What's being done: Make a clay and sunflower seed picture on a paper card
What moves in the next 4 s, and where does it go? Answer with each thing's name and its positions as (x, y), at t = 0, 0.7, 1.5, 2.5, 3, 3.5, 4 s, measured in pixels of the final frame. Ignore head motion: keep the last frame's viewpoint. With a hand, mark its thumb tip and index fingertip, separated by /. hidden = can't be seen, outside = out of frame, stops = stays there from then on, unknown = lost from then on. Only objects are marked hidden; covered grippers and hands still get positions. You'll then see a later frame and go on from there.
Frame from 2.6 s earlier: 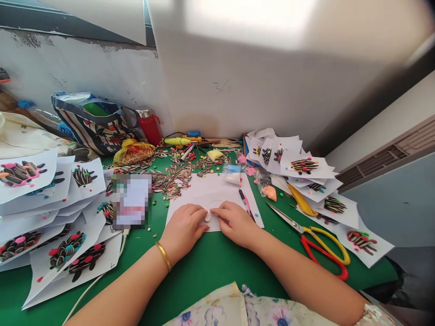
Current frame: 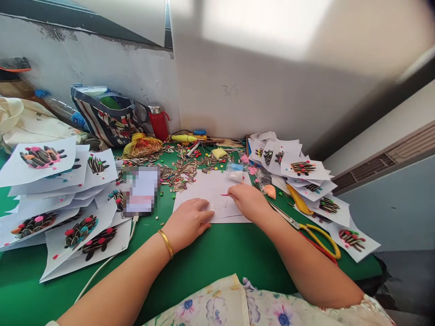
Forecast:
pink clay sculpting tool: (226, 195) (214, 209) (218, 209) (219, 210) (221, 206) (218, 212) (213, 209)
left hand: (210, 223)/(215, 216) (209, 227)/(216, 216) (209, 227)/(216, 215) (210, 214)/(209, 215) (203, 214)/(205, 215) (209, 212)/(206, 216) (204, 208)/(209, 206)
right hand: (233, 195)/(231, 198) (219, 208)/(216, 209) (222, 206)/(220, 208) (225, 208)/(222, 210) (227, 205)/(224, 208) (224, 209)/(222, 211) (219, 208)/(218, 211)

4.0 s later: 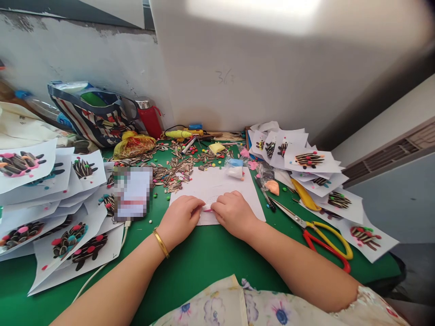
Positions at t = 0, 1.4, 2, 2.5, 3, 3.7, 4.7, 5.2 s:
pink clay sculpting tool: (209, 210) (215, 208) (216, 207) (235, 180) hidden hidden hidden hidden
small white clay piece: (206, 207) (208, 209) (207, 208) (207, 208) (207, 208) (207, 208) (205, 199) (207, 198)
left hand: (200, 209)/(205, 208) (198, 213)/(210, 210) (199, 209)/(198, 211) (195, 197)/(197, 193) (205, 190)/(208, 183) (203, 187)/(204, 182) (210, 203)/(205, 194) (210, 202)/(206, 201)
right hand: (216, 209)/(216, 211) (222, 203)/(219, 206) (222, 205)/(220, 207) (247, 186)/(235, 178) (230, 196)/(222, 192) (226, 200)/(220, 192) (231, 193)/(222, 183) (231, 192)/(222, 183)

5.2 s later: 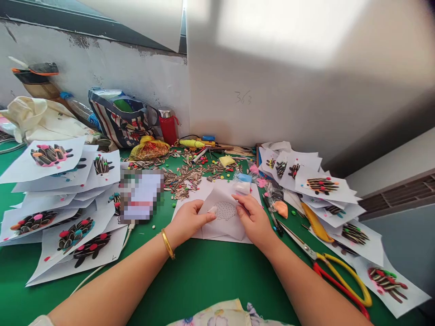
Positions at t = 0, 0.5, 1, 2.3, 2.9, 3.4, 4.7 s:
paper card with hedgehog outline: (224, 210) (227, 209) (227, 209) (226, 201) stops
left hand: (217, 215)/(212, 212) (217, 213)/(213, 213) (216, 209)/(213, 215) (216, 212)/(214, 200) (216, 211)/(213, 202) (213, 207)/(212, 206) (214, 208)/(215, 204)
right hand: (239, 207)/(231, 197) (243, 204)/(234, 194) (242, 205)/(234, 195) (234, 209)/(228, 203) (233, 206)/(229, 200) (233, 204)/(228, 202) (230, 208)/(227, 207)

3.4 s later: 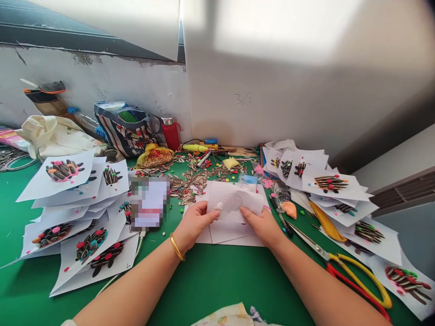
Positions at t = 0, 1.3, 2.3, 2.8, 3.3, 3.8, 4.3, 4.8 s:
paper card with hedgehog outline: (232, 201) (234, 209) (234, 210) (237, 219) (236, 214) stops
small white clay piece: (219, 206) (217, 210) (217, 210) (225, 221) stops
left hand: (222, 211)/(220, 210) (223, 213)/(223, 208) (218, 207)/(219, 200) (223, 231)/(226, 220) (223, 230)/(230, 222) stops
right hand: (240, 208)/(235, 205) (239, 212)/(235, 210) (240, 212)/(236, 207) (248, 211)/(254, 187) (237, 224)/(227, 220) (238, 225)/(227, 219) (238, 226)/(225, 221) (257, 208)/(251, 206)

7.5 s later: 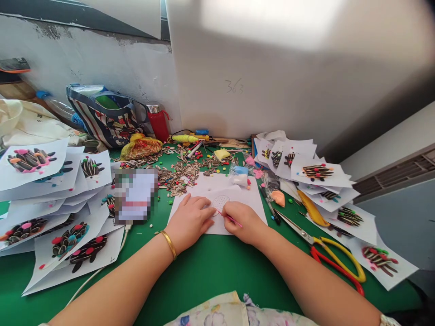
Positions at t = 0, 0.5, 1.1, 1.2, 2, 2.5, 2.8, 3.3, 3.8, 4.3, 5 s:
pink clay sculpting tool: (230, 218) (231, 217) (231, 216) (231, 216) (235, 213) (234, 207) (235, 207) (235, 208) (235, 205) (234, 213) (232, 216)
right hand: (230, 218)/(227, 220) (231, 219)/(228, 220) (232, 218)/(229, 218) (232, 218)/(229, 219) (230, 216)/(224, 215) (229, 210)/(226, 209) (230, 211)/(226, 209) (230, 210)/(227, 209) (231, 208)/(228, 207) (230, 215)/(226, 216) (229, 218)/(225, 217)

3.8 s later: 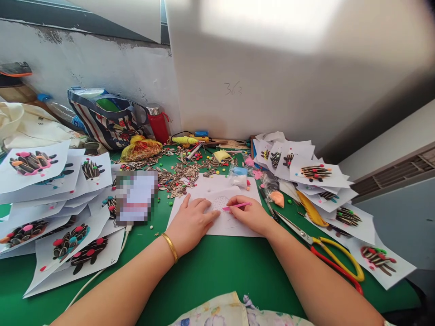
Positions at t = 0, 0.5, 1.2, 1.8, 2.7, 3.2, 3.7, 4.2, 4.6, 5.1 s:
pink clay sculpting tool: (235, 206) (233, 214) (232, 217) (231, 215) (234, 214) (236, 224) (238, 219) (225, 209) (225, 211) (219, 211)
paper card with hedgehog outline: (221, 203) (221, 203) (221, 203) (221, 203) (221, 209) (222, 225) (224, 229) (222, 231) stops
spare white paper card: hidden hidden hidden hidden (224, 226) (240, 244) (213, 252) (205, 253) (198, 252) (199, 252)
left hand: (212, 221)/(220, 214) (213, 222)/(219, 216) (212, 221)/(215, 210) (211, 222)/(216, 215) (215, 233)/(214, 216) (210, 241)/(210, 226) (210, 235)/(208, 225) (211, 235)/(211, 220) (207, 230)/(210, 220) (207, 227)/(216, 217)
right hand: (231, 209)/(228, 208) (230, 216)/(226, 217) (229, 218)/(225, 218) (226, 216)/(219, 216) (230, 211)/(221, 203) (229, 219)/(222, 211) (228, 215)/(221, 211) (230, 209)/(223, 209) (231, 216)/(225, 213) (227, 209)/(223, 212)

